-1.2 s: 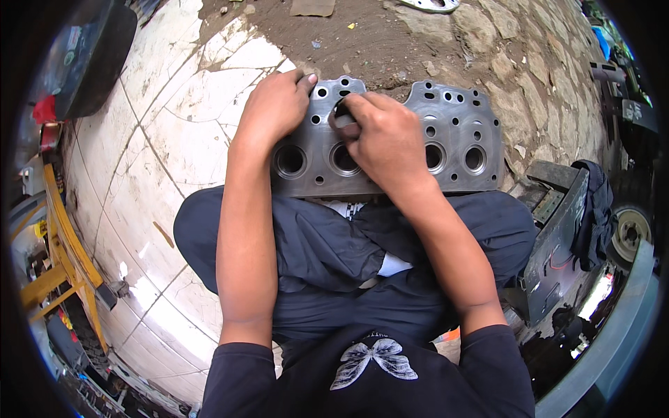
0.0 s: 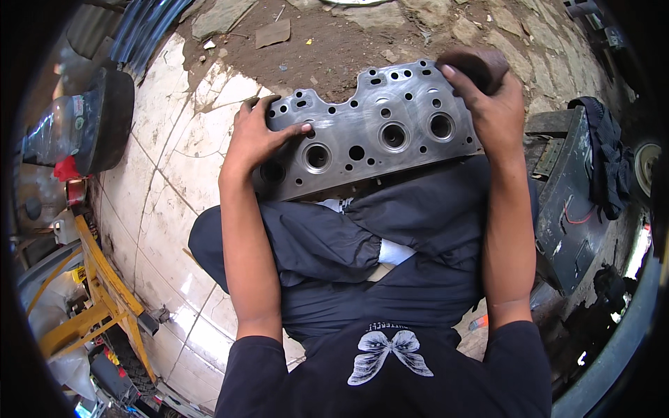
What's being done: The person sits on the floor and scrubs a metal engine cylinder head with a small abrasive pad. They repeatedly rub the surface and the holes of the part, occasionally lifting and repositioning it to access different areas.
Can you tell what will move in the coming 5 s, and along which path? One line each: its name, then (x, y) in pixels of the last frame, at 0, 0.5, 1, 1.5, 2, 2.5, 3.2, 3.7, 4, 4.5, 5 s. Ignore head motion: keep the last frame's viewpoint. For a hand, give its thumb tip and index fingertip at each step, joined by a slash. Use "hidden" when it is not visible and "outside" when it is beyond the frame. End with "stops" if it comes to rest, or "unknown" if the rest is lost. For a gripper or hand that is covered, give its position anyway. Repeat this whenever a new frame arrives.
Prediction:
grey metal engine cylinder head: (364, 134) (350, 138) (347, 141) (350, 137) stops
dark brown abrasive pad: (474, 68) (430, 46) (425, 43) (406, 47) (322, 101) (328, 121) (272, 110) (292, 124) (239, 145) (298, 122) (301, 121)
left hand: (307, 129)/(272, 99) (281, 103)/(270, 106) (293, 121)/(272, 112) (284, 102)/(277, 97) (298, 90)/(313, 93) (309, 90)/(308, 84) (289, 98)/(284, 96) (298, 127)/(295, 116) (292, 128)/(296, 117) (293, 121)/(292, 119) (295, 121)/(298, 119)
right hand: (444, 69)/(450, 61) (407, 44)/(425, 42) (399, 45)/(407, 39) (385, 52)/(395, 42) (334, 121)/(314, 89) (321, 93)/(326, 78) (327, 81)/(329, 67) (375, 36)/(386, 32) (377, 35)/(385, 34) (373, 35)/(380, 40) (364, 37)/(377, 41)

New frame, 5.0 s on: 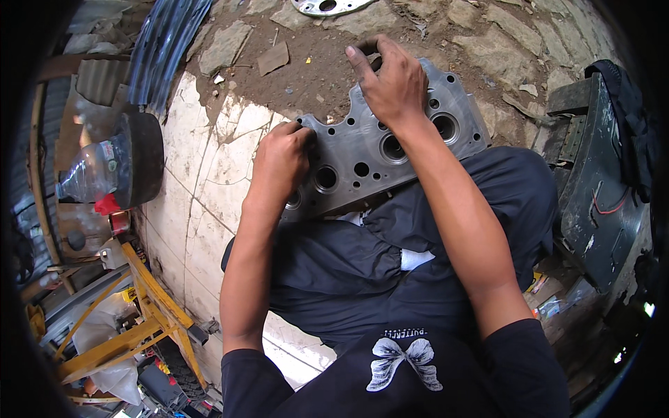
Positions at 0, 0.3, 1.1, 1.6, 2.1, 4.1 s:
dark brown abrasive pad: (310, 143) (320, 156) (306, 142) (288, 144) (287, 152) (297, 134)
left hand: (305, 144)/(307, 141) (316, 148)/(325, 135) (306, 159)/(302, 139) (310, 144)/(297, 139) (298, 155)/(286, 143) (311, 128)/(300, 125)

